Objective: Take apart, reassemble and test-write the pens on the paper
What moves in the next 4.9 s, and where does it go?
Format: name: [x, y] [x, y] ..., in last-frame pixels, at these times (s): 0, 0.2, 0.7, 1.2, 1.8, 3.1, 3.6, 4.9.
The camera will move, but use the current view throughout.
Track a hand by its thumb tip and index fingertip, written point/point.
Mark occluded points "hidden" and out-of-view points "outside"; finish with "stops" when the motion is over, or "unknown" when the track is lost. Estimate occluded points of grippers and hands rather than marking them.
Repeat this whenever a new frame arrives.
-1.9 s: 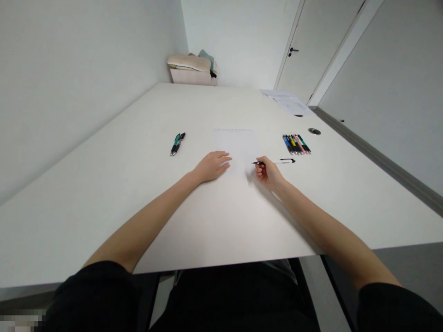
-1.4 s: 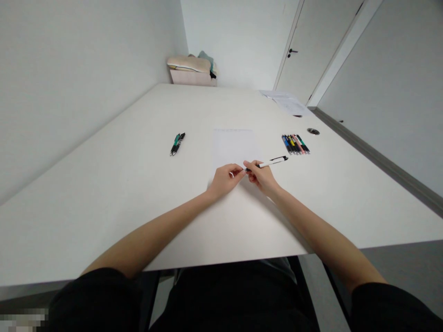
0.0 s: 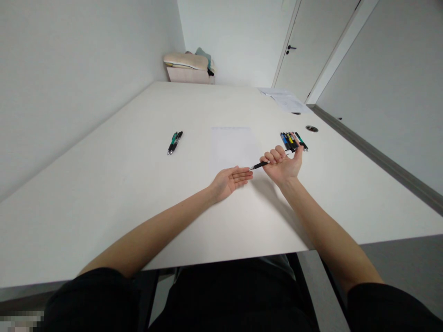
white pen with black grip: [273, 160] [269, 157] [259, 149] [273, 141] [280, 139] stops
black pen barrel: [177, 142] [177, 142] [177, 142] [177, 142] [177, 142] [177, 142] [178, 139] [249, 164]
left hand: [239, 167]/[249, 170] [244, 170]/[249, 171] [243, 170]/[244, 171] [244, 170]/[246, 170] [246, 173]/[247, 173] [208, 150]/[206, 155] [176, 149]/[171, 146] [230, 166]/[227, 164]
right hand: [306, 140]/[286, 159] [299, 137]/[279, 154] [245, 164]/[245, 154] [274, 147]/[274, 145] [283, 146]/[280, 145] [249, 169]/[259, 173] [249, 169]/[258, 173] [261, 157]/[259, 161]

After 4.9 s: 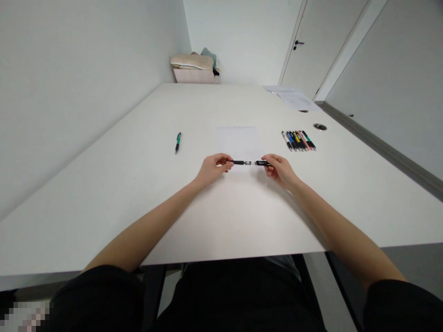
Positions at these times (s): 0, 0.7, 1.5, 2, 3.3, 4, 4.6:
black pen barrel: [253, 163] [255, 166] [253, 172] [252, 172] [253, 171] [248, 170] [254, 166]
black pen grip sleeve: [238, 162] [240, 166] [241, 171] [242, 171] [242, 170] [242, 170] [247, 164]
left hand: [234, 165]/[232, 163] [234, 169]/[232, 166] [234, 173]/[234, 171] [235, 174]/[234, 172] [234, 172]/[232, 173] [233, 173]/[233, 171] [226, 163]/[225, 169]
right hand: [266, 156]/[264, 160] [259, 165]/[261, 164] [255, 174]/[254, 175] [255, 173]/[255, 175] [254, 172]/[250, 167] [256, 172]/[245, 167] [260, 168]/[251, 162]

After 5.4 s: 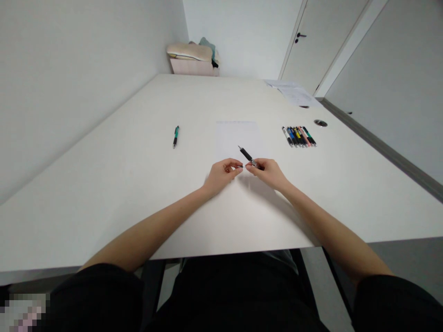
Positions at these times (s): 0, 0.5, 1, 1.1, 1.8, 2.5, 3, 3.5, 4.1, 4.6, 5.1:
silver pen tip cone: [241, 166] [238, 165] [216, 162] [215, 166] hidden hidden hidden hidden hidden hidden hidden
small pen spring: hidden [245, 166] [248, 164] [248, 164] [248, 164] [241, 172] [223, 157] [223, 169] stops
black pen grip sleeve: [246, 154] [247, 153] [252, 152] [251, 152] [251, 152] [242, 160] [249, 154] [251, 154] [251, 155] [244, 165] [242, 167]
left hand: [243, 170]/[242, 166] [240, 167]/[238, 164] [216, 162]/[217, 161] [214, 165]/[216, 166] [214, 169]/[218, 166] [237, 173]/[238, 173] [219, 160]/[218, 160] [220, 170]/[220, 170] [220, 169]/[219, 169] [228, 167]/[230, 161] [231, 167]/[232, 166]

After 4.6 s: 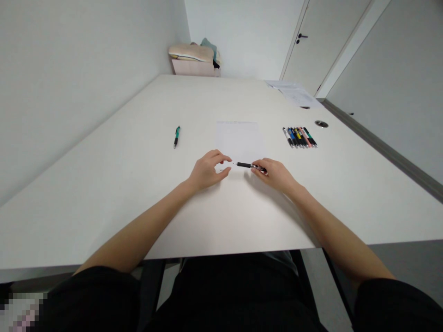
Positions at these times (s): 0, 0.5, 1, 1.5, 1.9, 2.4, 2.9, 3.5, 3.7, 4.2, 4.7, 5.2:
black pen barrel: [255, 167] [253, 169] [262, 165] [279, 157] [276, 157] [275, 158] [258, 170] [260, 168] [262, 167] [280, 155] [280, 156] [284, 157]
pen ink refill: hidden [235, 167] [242, 164] [236, 158] [247, 168] stops
black pen grip sleeve: [244, 165] [242, 167] [251, 164] [269, 155] [266, 156] [265, 156] [247, 170] [240, 169] [238, 167] [271, 170] stops
left hand: [228, 167]/[230, 161] [231, 168]/[232, 166] [227, 165]/[227, 165] [221, 159]/[220, 161] [233, 168]/[233, 170] [232, 170]/[232, 171] [243, 174]/[242, 166] [238, 170]/[237, 169] [235, 169]/[234, 168] [270, 172]/[266, 171] [269, 170]/[265, 169] [248, 156]/[244, 157]
right hand: [253, 170]/[251, 167] [252, 171]/[250, 168] [262, 167]/[259, 164] [279, 159]/[276, 157] [275, 160]/[273, 158] [274, 160]/[272, 158] [257, 172]/[254, 170] [259, 171]/[257, 168] [263, 169]/[260, 167] [279, 158]/[277, 157] [279, 159]/[279, 155] [281, 159]/[282, 160]

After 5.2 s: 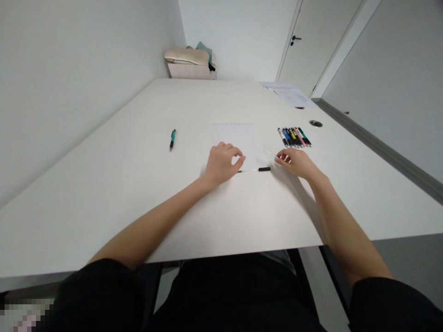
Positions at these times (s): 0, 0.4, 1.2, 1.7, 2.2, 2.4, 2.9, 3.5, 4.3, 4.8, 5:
black pen barrel: [279, 157] [276, 165] [281, 168] [281, 168] [281, 168] [281, 168] [277, 166] [279, 151] [280, 151] [266, 159] [264, 160]
black pen grip sleeve: [264, 169] [264, 169] [264, 169] [264, 169] [264, 169] [264, 169] [264, 169] [264, 169] [264, 168] [235, 155] [236, 156]
left hand: [242, 157]/[239, 159] [193, 156]/[191, 160] [188, 157]/[188, 160] [188, 158]/[187, 162] [189, 158]/[187, 162] [188, 159]/[187, 162] [189, 159]/[187, 162] [214, 158]/[213, 162] [262, 168]/[262, 169] [233, 155]/[233, 156] [233, 154]/[234, 155]
right hand: [276, 160]/[277, 160] [275, 167]/[275, 166] [292, 149]/[299, 154] [293, 148]/[303, 152] [293, 147]/[302, 153] [289, 150]/[292, 155] [276, 168]/[278, 166] [276, 154]/[275, 151] [279, 153]/[278, 151] [265, 161]/[264, 159] [264, 162]/[262, 160]

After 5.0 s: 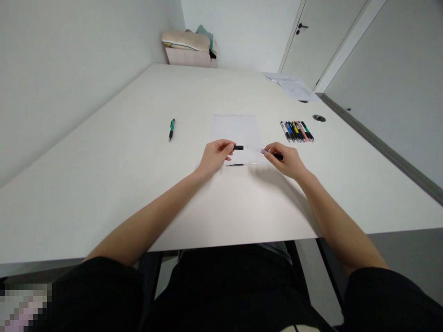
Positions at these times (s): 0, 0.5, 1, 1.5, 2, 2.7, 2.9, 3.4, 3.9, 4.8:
black pen barrel: [267, 152] [263, 155] [261, 157] [261, 158] [262, 157] [269, 150] [269, 151] [271, 150] [270, 151] [254, 158]
pen ink refill: [242, 164] [242, 164] [242, 164] [242, 164] [242, 164] [242, 164] [242, 163] [234, 147] [235, 147] [237, 158]
black pen grip sleeve: [237, 148] [242, 151] [248, 156] [250, 158] [251, 155] [258, 147] [258, 148] [261, 148] [260, 149] [244, 158]
left hand: [235, 145]/[235, 147] [239, 150]/[240, 148] [245, 158]/[246, 155] [246, 158]/[248, 157] [245, 153]/[248, 151] [226, 164]/[227, 166] [228, 163]/[228, 166] [215, 146]/[217, 148] [216, 145]/[218, 147] [234, 158]/[234, 160]
right hand: [266, 155]/[264, 153] [263, 157]/[262, 155] [259, 160]/[257, 157] [260, 160]/[257, 157] [261, 158]/[255, 154] [269, 153]/[266, 148] [269, 154]/[265, 150] [271, 152]/[267, 149] [270, 154]/[266, 151] [256, 161]/[251, 158]

